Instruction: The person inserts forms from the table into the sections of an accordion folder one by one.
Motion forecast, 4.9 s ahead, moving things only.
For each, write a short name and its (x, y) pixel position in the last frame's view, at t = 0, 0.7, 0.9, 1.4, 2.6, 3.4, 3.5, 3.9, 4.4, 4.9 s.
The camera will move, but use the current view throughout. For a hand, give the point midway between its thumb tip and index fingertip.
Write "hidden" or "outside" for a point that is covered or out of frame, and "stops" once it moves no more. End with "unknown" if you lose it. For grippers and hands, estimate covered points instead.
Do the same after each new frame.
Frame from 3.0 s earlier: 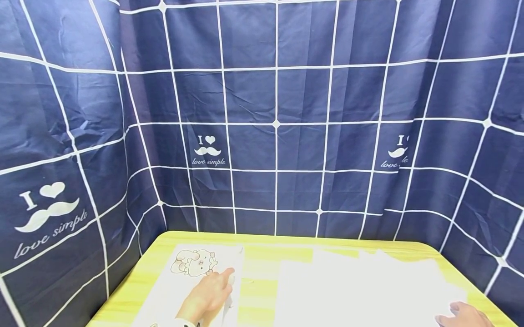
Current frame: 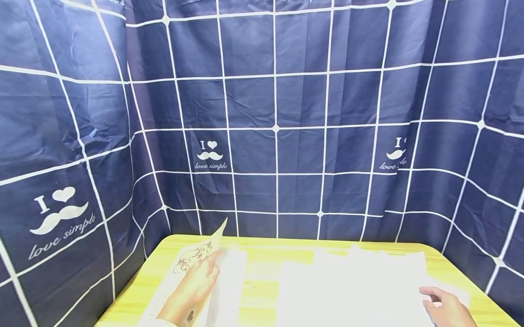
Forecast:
white paper form: (389, 290) (389, 288) (389, 287) (387, 285) (372, 276) (354, 274) (350, 275) (336, 273) (324, 274) (311, 276)
left hand: (226, 260) (223, 256) (222, 253) (219, 252) (214, 247) stops
right hand: (432, 298) (434, 293) (432, 291) (432, 288) (419, 277) (399, 275) (395, 275) (380, 273) (366, 273) (353, 275)

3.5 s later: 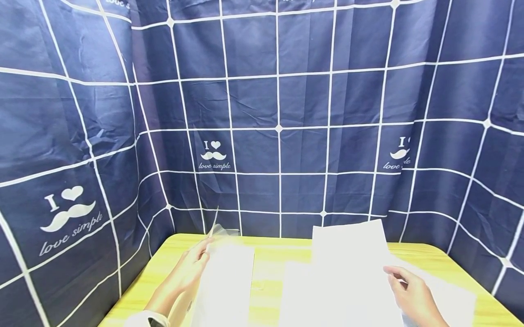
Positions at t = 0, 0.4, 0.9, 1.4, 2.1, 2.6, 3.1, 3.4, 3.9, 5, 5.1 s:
white paper form: (353, 274) (339, 273) (326, 274) (314, 275) (297, 277) (290, 277) (291, 275) (290, 277) (286, 278) (280, 279) (280, 279)
right hand: (399, 275) (383, 273) (369, 273) (356, 275) (338, 276) (332, 277) (331, 273) (330, 274) (326, 277) (319, 279) (319, 278)

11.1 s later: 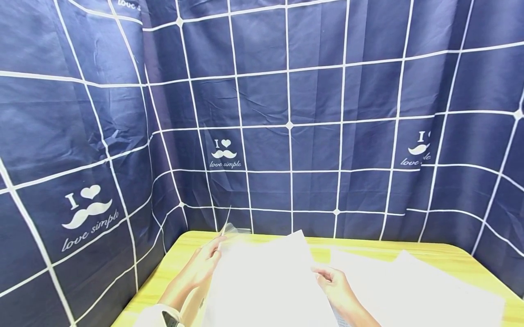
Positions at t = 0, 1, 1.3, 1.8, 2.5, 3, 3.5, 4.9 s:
white paper form: (280, 280) (282, 280) (282, 279) (280, 279) (274, 281) (270, 281) (271, 279) (263, 280)
right hand: (323, 275) (326, 275) (326, 275) (322, 275) (315, 278) (312, 279) (313, 277) (304, 280)

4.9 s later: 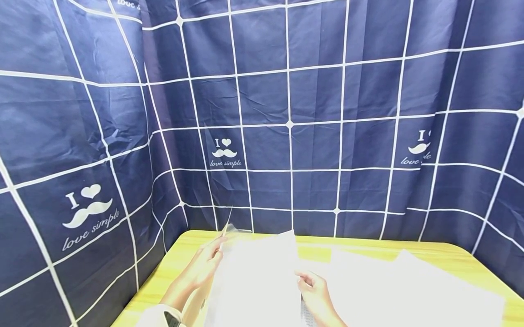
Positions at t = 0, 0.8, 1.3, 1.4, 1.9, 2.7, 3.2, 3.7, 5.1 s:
white paper form: (264, 279) (253, 281) (248, 283) (247, 283) (244, 283) (239, 284) (236, 284) (231, 285) (227, 285)
right hand: (304, 279) (291, 282) (286, 288) (284, 288) (279, 289) (271, 288) (264, 288) (258, 290) (250, 286)

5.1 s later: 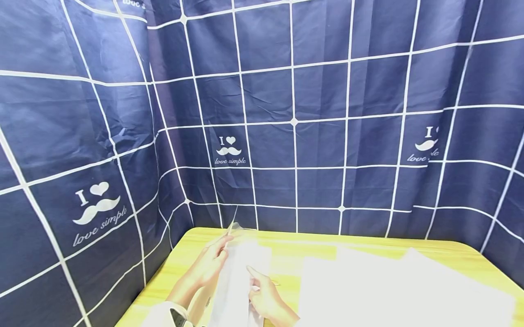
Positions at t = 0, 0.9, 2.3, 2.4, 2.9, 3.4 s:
right hand: (256, 283) (286, 285) (346, 287) (350, 288) (377, 292) (407, 299)

